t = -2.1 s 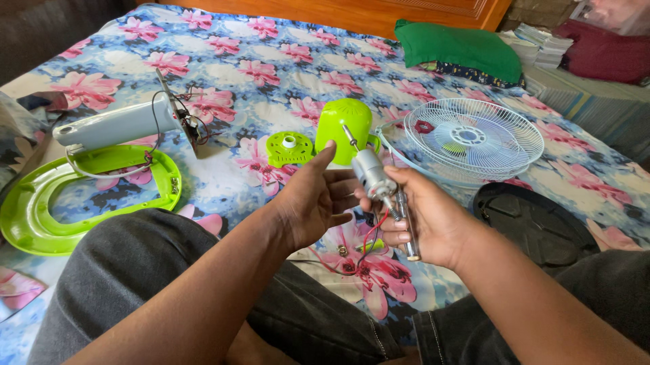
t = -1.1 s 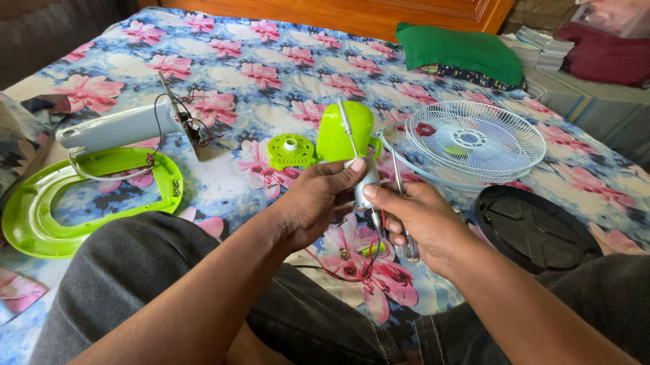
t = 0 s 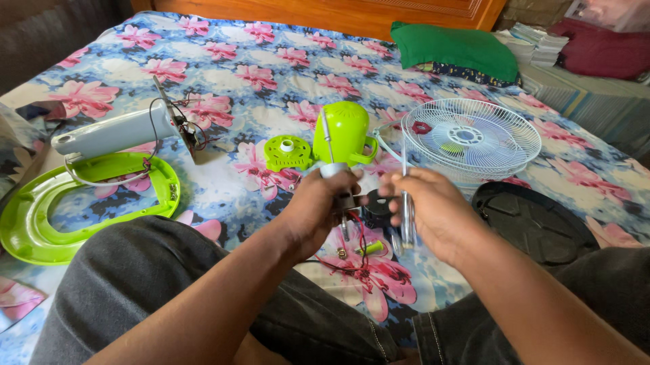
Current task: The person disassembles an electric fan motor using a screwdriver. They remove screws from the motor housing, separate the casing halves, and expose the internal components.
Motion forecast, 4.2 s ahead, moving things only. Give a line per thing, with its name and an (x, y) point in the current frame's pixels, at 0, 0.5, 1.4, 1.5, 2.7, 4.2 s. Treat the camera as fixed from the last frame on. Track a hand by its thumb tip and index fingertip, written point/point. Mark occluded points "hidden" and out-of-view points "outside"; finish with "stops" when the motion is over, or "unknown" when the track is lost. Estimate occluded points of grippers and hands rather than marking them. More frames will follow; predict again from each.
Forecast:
silver motor with shaft and wires: (338, 182) (354, 187) (357, 194) (360, 191) (356, 188) (340, 168)
clear-handled screwdriver: (406, 195) (435, 126) (429, 114) (452, 94) (438, 156) (382, 188)
left hand: (355, 172)/(352, 175) (378, 204)/(365, 188) (381, 211)/(368, 194) (382, 211)/(368, 193) (385, 193)/(367, 183) (365, 148)/(384, 156)
right hand: (395, 175)/(385, 177) (428, 122)/(416, 124) (414, 114)/(405, 116) (433, 102)/(424, 105) (426, 140)/(419, 152) (352, 187)/(357, 202)

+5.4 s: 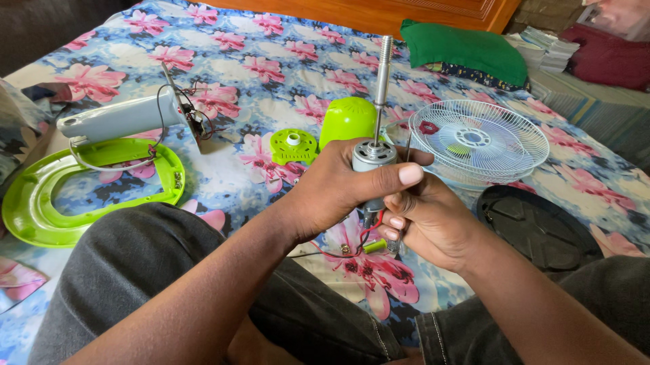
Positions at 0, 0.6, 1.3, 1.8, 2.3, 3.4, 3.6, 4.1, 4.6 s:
silver motor with shaft and wires: (373, 166) (375, 168) (370, 167) (299, 149) (272, 151) (261, 148) (264, 149) (272, 149) (281, 148)
clear-handled screwdriver: (401, 198) (403, 199) (393, 198) (443, 190) (458, 183) (441, 191) (440, 192) (446, 185) (447, 179)
left hand: (413, 172)/(418, 163) (421, 181)/(423, 167) (400, 180)/(401, 172) (313, 133)/(320, 133) (279, 130)/(281, 134) (226, 114)/(263, 136) (237, 112)/(267, 131) (255, 110)/(267, 124) (255, 107)/(291, 128)
right hand: (396, 193)/(388, 187) (394, 195)/(386, 172) (390, 192)/(380, 168) (436, 153)/(429, 160) (463, 142)/(451, 154) (443, 154)/(440, 173) (435, 164)/(434, 167) (444, 144)/(436, 153) (435, 151)/(434, 156)

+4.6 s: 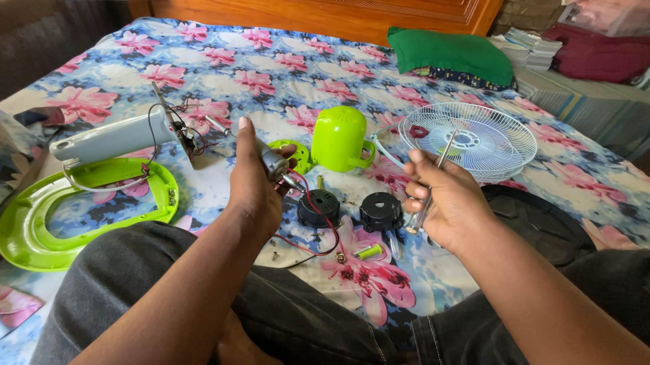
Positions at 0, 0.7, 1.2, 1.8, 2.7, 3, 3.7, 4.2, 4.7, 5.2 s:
silver motor with shaft and wires: (269, 161) (337, 177) (349, 182) (382, 168) (366, 196) (350, 209) (351, 205) (368, 183) (376, 201) (339, 199)
clear-handled screwdriver: (433, 182) (394, 199) (383, 187) (409, 183) (392, 202) (371, 200) (377, 196) (402, 189) (401, 218) (404, 210)
black motor casing half with metal rod: (318, 209) (318, 209) (318, 209) (318, 209) (304, 151) (298, 153) (319, 138) (358, 142) (372, 181) (342, 188)
left hand: (241, 123)/(279, 141) (371, 185)/(351, 165) (384, 189)/(367, 138) (309, 168)/(275, 143) (286, 127)/(301, 139) (270, 137)/(296, 145) (294, 122)/(288, 120) (341, 132)/(334, 114) (345, 171)/(355, 188) (319, 171)/(352, 185)
right hand: (419, 156)/(419, 161) (366, 190)/(365, 187) (355, 208)/(357, 172) (384, 173)/(382, 170) (361, 199)/(364, 197) (345, 213)/(345, 207) (347, 212)/(351, 204) (360, 193)/(370, 181) (379, 185)/(375, 194) (385, 177)/(378, 189)

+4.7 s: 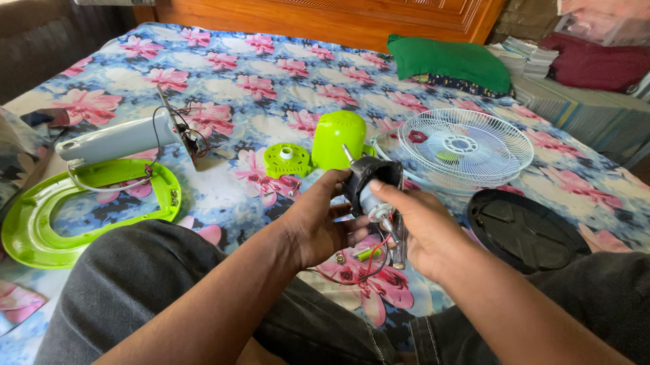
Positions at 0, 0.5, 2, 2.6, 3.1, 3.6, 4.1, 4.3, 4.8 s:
silver motor with shaft and wires: (375, 201) (339, 200) (373, 177) (376, 178) (362, 154) (351, 178) (336, 179) stops
clear-handled screwdriver: (399, 218) (403, 210) (392, 199) (384, 203) (402, 181) (395, 214) (381, 212) (384, 208) (388, 199)
black motor casing half with metal rod: (372, 180) (342, 188) (368, 137) (357, 133) (337, 120) (344, 162) (327, 143) stops
left hand: (345, 172)/(355, 189) (319, 172)/(352, 186) (367, 147)/(360, 89) (355, 142)/(363, 77) (320, 109)/(343, 102) (314, 146)/(340, 169) (293, 122)/(331, 134) (292, 119)/(334, 126) (291, 129)/(328, 134)
right hand: (378, 185)/(374, 194) (384, 177)/(377, 189) (387, 177)/(385, 167) (400, 171)/(394, 159) (391, 158)/(382, 158) (374, 180)/(371, 192) (350, 197)/(347, 188) (349, 200)/(357, 185) (342, 198)/(359, 183)

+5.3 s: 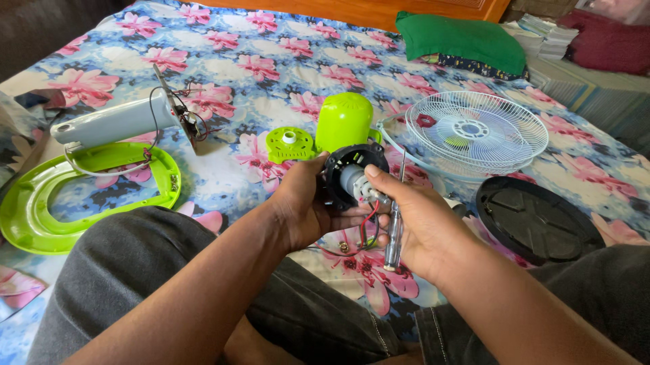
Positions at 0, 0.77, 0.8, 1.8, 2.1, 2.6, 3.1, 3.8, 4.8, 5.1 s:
silver motor with shaft and wires: (359, 182) (356, 178) (356, 178) (366, 173) (366, 168) (375, 169) (363, 160) (367, 161) (366, 164) (301, 119)
clear-handled screwdriver: (397, 211) (401, 196) (401, 196) (413, 176) (416, 171) (418, 172) (408, 185) (414, 182) (408, 192) (416, 199)
black motor casing half with metal rod: (354, 172) (349, 159) (349, 157) (353, 155) (358, 153) (364, 159) (363, 156) (369, 158) (368, 163) (301, 118)
left hand: (327, 156)/(360, 167) (323, 140)/(343, 155) (324, 138)/(343, 152) (330, 146)/(331, 114) (335, 143)/(354, 156) (345, 150)/(372, 165) (362, 152)/(369, 158) (361, 157)/(369, 161) (359, 160)/(368, 162) (289, 115)/(300, 119)
right hand: (371, 172)/(374, 189) (368, 185)/(373, 177) (367, 187)/(373, 176) (372, 190)/(385, 161) (376, 186)/(392, 165) (385, 184)/(387, 157) (398, 149)/(391, 148) (399, 151)/(397, 152) (397, 153)/(394, 161) (398, 167)/(394, 175)

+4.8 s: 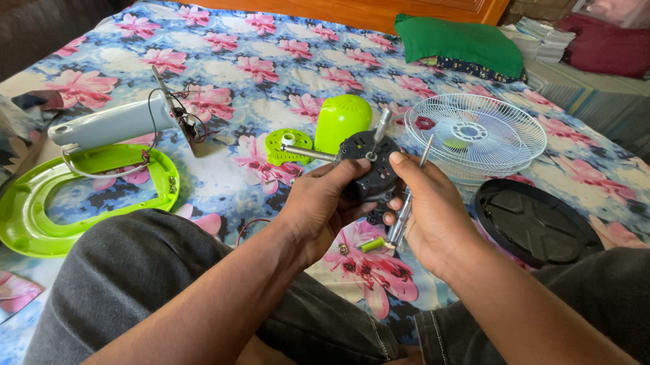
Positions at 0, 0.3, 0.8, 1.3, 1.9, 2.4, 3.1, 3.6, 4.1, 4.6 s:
silver motor with shaft and wires: (368, 166) (302, 121) (264, 104) (267, 105) (270, 113) (280, 116) (322, 134) (340, 140) stops
clear-handled screwdriver: (409, 195) (417, 202) (351, 235) (359, 220) (319, 208) (326, 208) (398, 140) (397, 137) (391, 138) (394, 144)
black motor casing half with metal rod: (370, 165) (302, 120) (264, 103) (266, 103) (271, 111) (281, 115) (322, 133) (337, 141) stops
left hand: (361, 162)/(369, 165) (290, 118)/(301, 121) (252, 102)/(268, 107) (256, 102)/(270, 107) (260, 110)/(271, 116) (272, 114)/(282, 121) (319, 137)/(320, 137) (339, 145)/(333, 143) stops
right hand: (398, 155)/(396, 163) (399, 170)/(395, 177) (338, 246)/(342, 248) (345, 232)/(344, 227) (314, 218)/(316, 214) (317, 216)/(322, 214) (359, 139)/(360, 134) (359, 139)/(363, 137) (361, 145)/(366, 140) (365, 151)/(373, 141)

